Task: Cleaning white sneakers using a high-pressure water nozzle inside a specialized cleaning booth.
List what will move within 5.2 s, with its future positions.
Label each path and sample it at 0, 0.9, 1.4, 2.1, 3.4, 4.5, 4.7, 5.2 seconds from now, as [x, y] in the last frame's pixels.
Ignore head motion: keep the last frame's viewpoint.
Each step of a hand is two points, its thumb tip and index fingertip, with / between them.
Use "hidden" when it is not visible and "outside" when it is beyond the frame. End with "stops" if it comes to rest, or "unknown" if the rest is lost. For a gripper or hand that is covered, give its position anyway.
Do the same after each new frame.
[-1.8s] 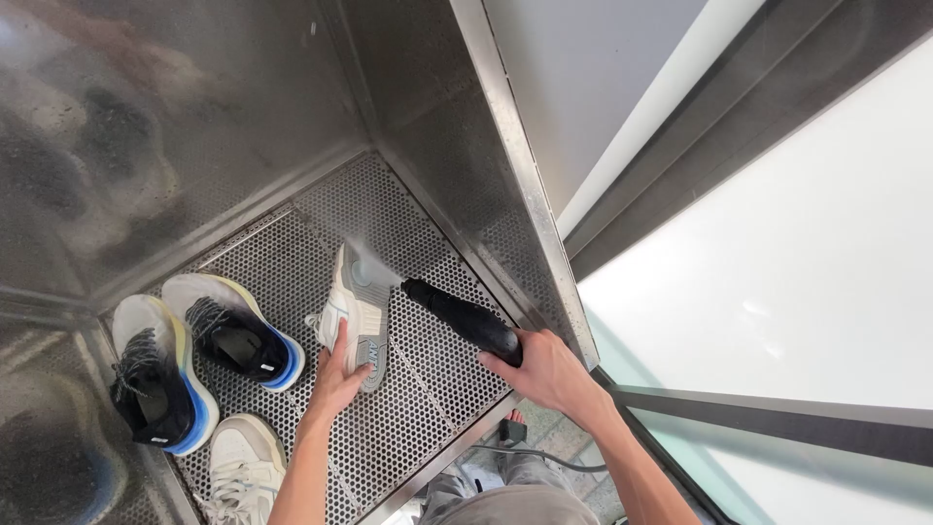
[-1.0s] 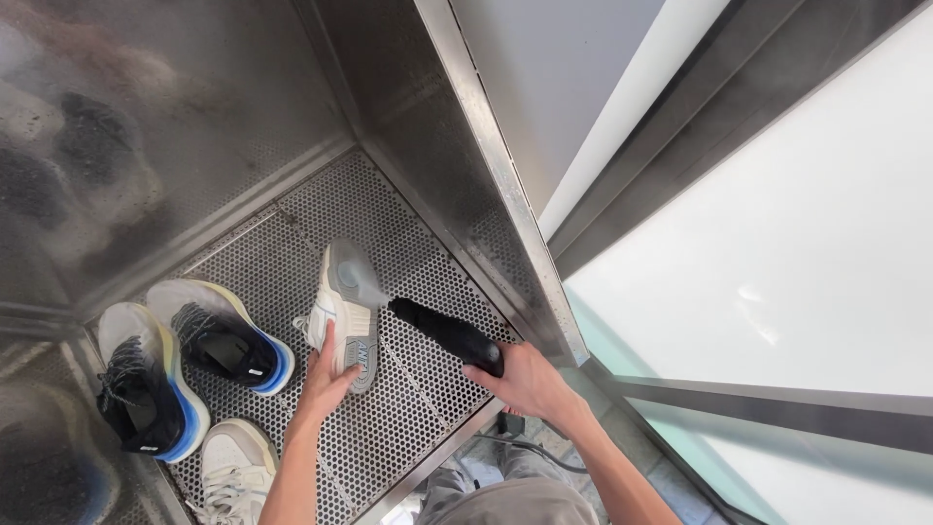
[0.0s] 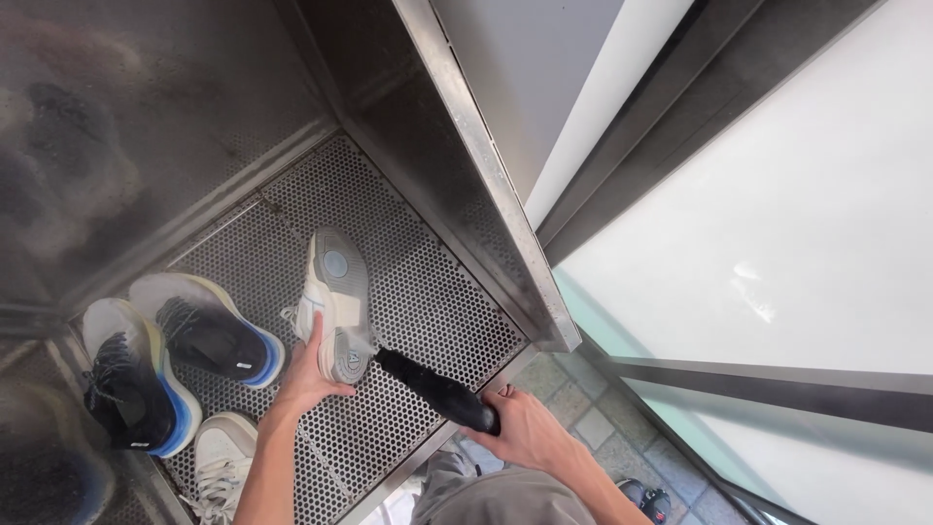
white sneaker: [334, 303] [333, 302] [333, 301] [335, 299] [347, 296] [358, 295] [358, 296] [346, 330]
black high-pressure spray gun: [440, 392] [436, 452] [432, 463] [439, 432] [460, 473] [466, 448] [465, 443] [473, 448]
left hand: [355, 395]/[315, 313] [350, 382]/[315, 310] [353, 377]/[311, 311] [351, 378]/[310, 312] [366, 346]/[321, 306] [369, 348]/[330, 306] [368, 348]/[330, 306] [326, 393]/[328, 338]
right hand: [466, 432]/[483, 413] [453, 503]/[482, 489] [447, 513]/[473, 507] [450, 482]/[477, 481] outside/[488, 508] [484, 507]/[496, 498] [484, 506]/[494, 487] [478, 498]/[499, 498]

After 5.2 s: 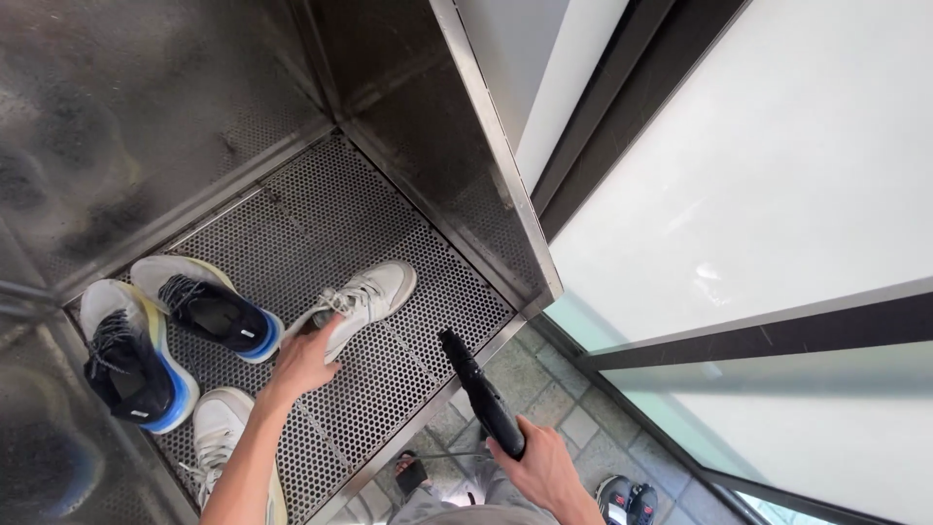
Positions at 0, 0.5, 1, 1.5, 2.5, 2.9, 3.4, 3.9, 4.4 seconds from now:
white sneaker: [354, 305] [355, 304] [356, 303] [356, 301] [371, 325] [375, 319] [375, 320] [378, 325] [340, 278]
black high-pressure spray gun: [485, 398] [472, 421] [475, 405] [489, 393] [515, 417] [476, 441] [507, 414] [443, 449] [474, 410]
left hand: [336, 365]/[337, 312] [346, 332]/[340, 318] [349, 332]/[343, 321] [356, 321]/[341, 319] [385, 345]/[386, 340] [389, 341]/[393, 339] [390, 338]/[396, 341] [389, 347]/[387, 338] [356, 290]/[336, 276]
right hand: [493, 443]/[513, 445] [491, 475]/[500, 466] [491, 455]/[504, 456] [491, 441]/[506, 434] [528, 470]/[537, 460] [505, 496]/[507, 470] [524, 469]/[532, 454] [480, 501]/[476, 473] [479, 463]/[488, 439]

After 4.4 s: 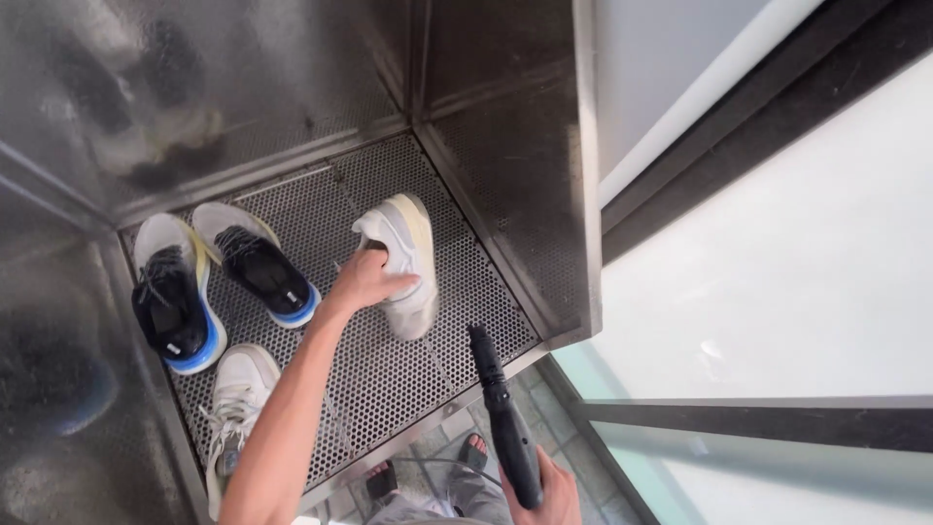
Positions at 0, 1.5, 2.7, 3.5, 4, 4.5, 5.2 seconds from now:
white sneaker: [401, 264] [390, 296] [376, 254] [380, 261] [379, 263] stops
black high-pressure spray gun: [506, 420] [510, 431] [516, 427] [493, 452] [489, 448] [489, 452] [491, 456]
left hand: [414, 279]/[396, 261] [406, 309]/[409, 302] [346, 224]/[343, 228] [360, 262]/[369, 264] [359, 265]/[372, 270] [357, 273]/[375, 276] [357, 275]/[376, 279]
right hand: [504, 472]/[514, 452] [528, 485]/[534, 482] [515, 474]/[530, 466] [519, 515]/[528, 493] [515, 509]/[525, 489] stops

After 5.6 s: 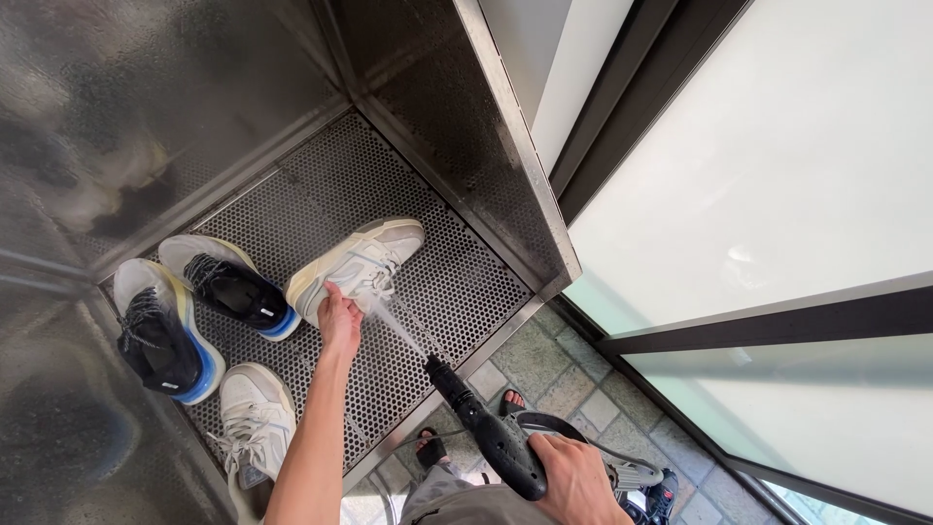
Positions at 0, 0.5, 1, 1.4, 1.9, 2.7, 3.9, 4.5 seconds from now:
white sneaker: [354, 268] [355, 272] [354, 271] [352, 270] [352, 265] [378, 270] stops
black high-pressure spray gun: [488, 429] [491, 417] [496, 400] [503, 385] [496, 376] [483, 396] [475, 392] [468, 400]
left hand: [327, 281]/[349, 283] [329, 288]/[351, 283] [328, 285]/[352, 281] [324, 283]/[351, 280] [362, 283]/[353, 265] [348, 271]/[361, 267] [371, 296]/[380, 282] [363, 290]/[371, 276]
right hand: [526, 474]/[535, 454] [534, 470]/[537, 443] [534, 456]/[540, 432] [529, 433]/[531, 418] [508, 425]/[521, 418] [502, 443]/[511, 442] [495, 447]/[508, 433] [504, 453]/[511, 442]

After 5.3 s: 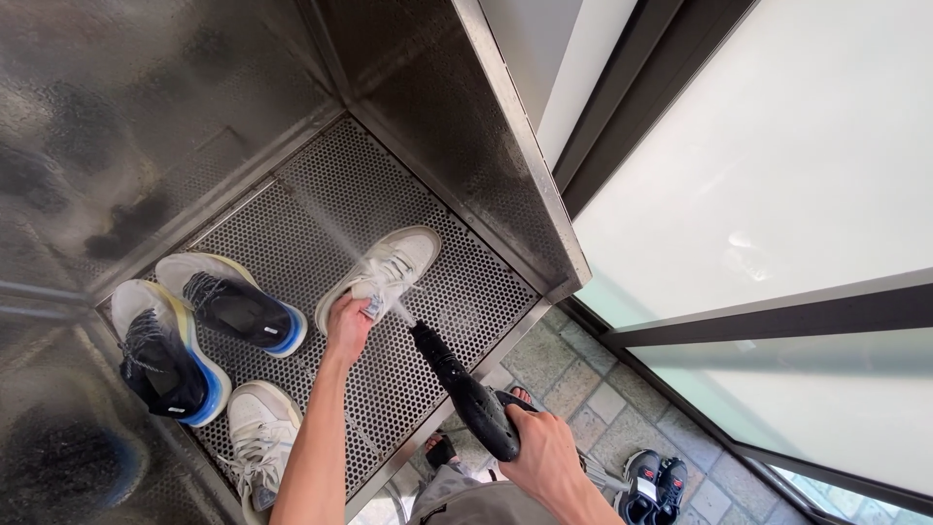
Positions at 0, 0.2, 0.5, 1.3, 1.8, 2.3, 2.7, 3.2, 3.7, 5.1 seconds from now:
black high-pressure spray gun: [468, 395] [468, 395] [475, 392] [497, 381] [491, 385] [490, 385] [481, 391] [480, 393] [497, 376] [519, 353]
left hand: [366, 299]/[375, 285] [368, 300]/[377, 286] [363, 298]/[372, 284] [382, 289]/[380, 278] [383, 297]/[383, 283] [382, 298]/[380, 284] [373, 303]/[380, 285] [373, 307]/[380, 288] [374, 288]/[378, 275] [371, 289]/[380, 283]
right hand: [509, 451]/[515, 435] [511, 455]/[513, 431] [512, 447]/[518, 434] [533, 434]/[532, 420] [532, 436]/[530, 417] [529, 436]/[530, 421] [525, 444]/[528, 428] [523, 444]/[527, 424] [537, 429]/[537, 415] [559, 393]/[555, 381]

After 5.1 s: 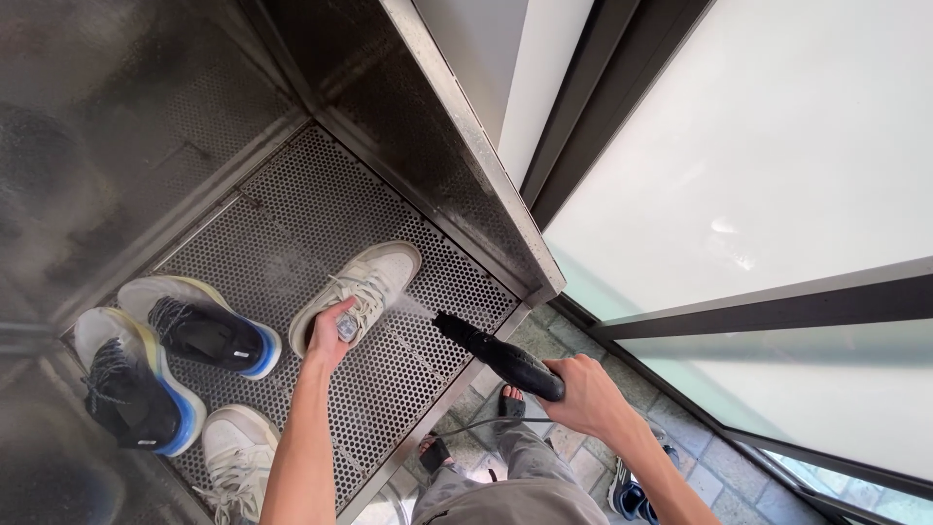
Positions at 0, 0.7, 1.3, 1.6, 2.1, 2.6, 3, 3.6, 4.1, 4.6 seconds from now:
black high-pressure spray gun: [500, 357] [493, 358] [489, 361] [493, 351] [518, 391] [495, 397] [481, 400] [478, 414] [482, 398] [493, 384]
left hand: [349, 298]/[360, 291] [351, 303]/[362, 297] [352, 307]/[363, 302] [354, 305]/[364, 298] [329, 286]/[350, 280] [321, 286]/[344, 282] stops
right hand: [543, 397]/[538, 384] [542, 398]/[537, 386] [542, 401]/[534, 387] [543, 394]/[525, 364] [571, 440]/[570, 426] [543, 449]/[545, 428] [532, 449]/[533, 431] [536, 454]/[534, 435] [537, 445]/[533, 423] [541, 434]/[540, 415]

